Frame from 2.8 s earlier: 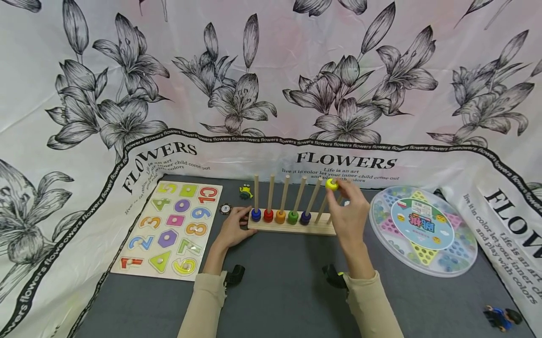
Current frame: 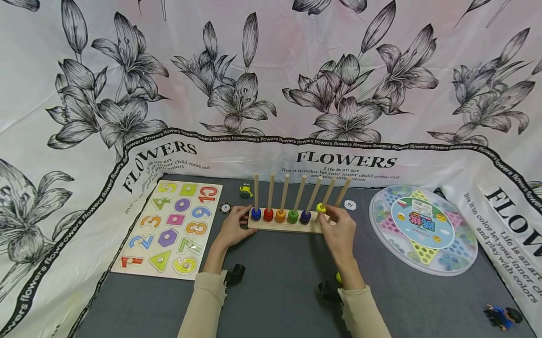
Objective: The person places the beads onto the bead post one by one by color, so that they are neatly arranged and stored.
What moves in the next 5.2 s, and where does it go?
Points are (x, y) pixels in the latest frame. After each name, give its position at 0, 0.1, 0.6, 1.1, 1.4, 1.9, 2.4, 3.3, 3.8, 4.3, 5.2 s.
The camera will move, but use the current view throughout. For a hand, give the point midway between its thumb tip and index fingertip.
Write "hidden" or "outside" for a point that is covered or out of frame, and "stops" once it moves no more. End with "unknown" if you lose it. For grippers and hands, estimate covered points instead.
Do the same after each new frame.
yellow wooden bead: (321, 208) (321, 209) (319, 213) (317, 220) stops
yellow wooden bead: (339, 277) (339, 277) (339, 277) (339, 277) (339, 277) (339, 277) (343, 276) (343, 277) (342, 276) (341, 273) (335, 259)
right hand: (327, 209) (326, 210) (324, 213) (322, 220) (324, 223) (333, 260) (338, 271) (346, 273) (345, 272) (344, 269) (338, 255)

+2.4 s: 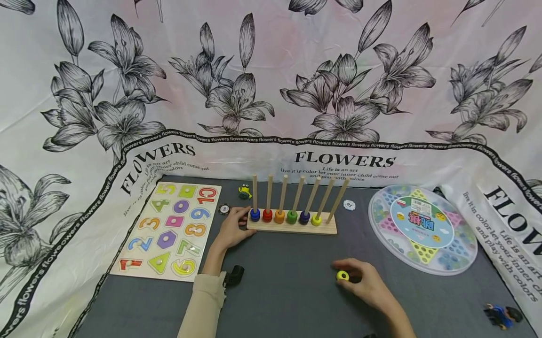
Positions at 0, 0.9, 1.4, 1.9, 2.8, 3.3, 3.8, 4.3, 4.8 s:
yellow wooden bead: (342, 276) (342, 277) (341, 276) (340, 274) (333, 259) (332, 221) (334, 188) (336, 180) (334, 175)
right hand: (337, 271) (345, 273) (345, 272) (343, 269) (337, 255) (337, 220) (341, 190) (340, 181) (340, 176)

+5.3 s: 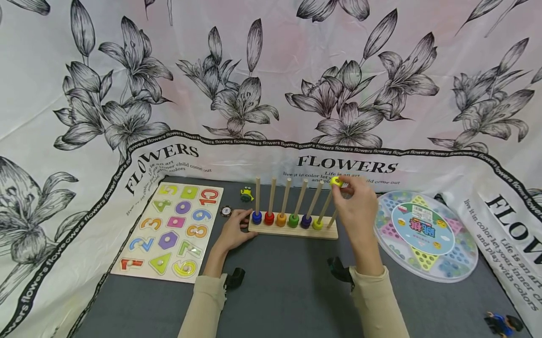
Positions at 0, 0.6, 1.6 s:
yellow wooden bead: (337, 181) (335, 184) (319, 219)
right hand: (340, 182) (339, 183) (324, 217)

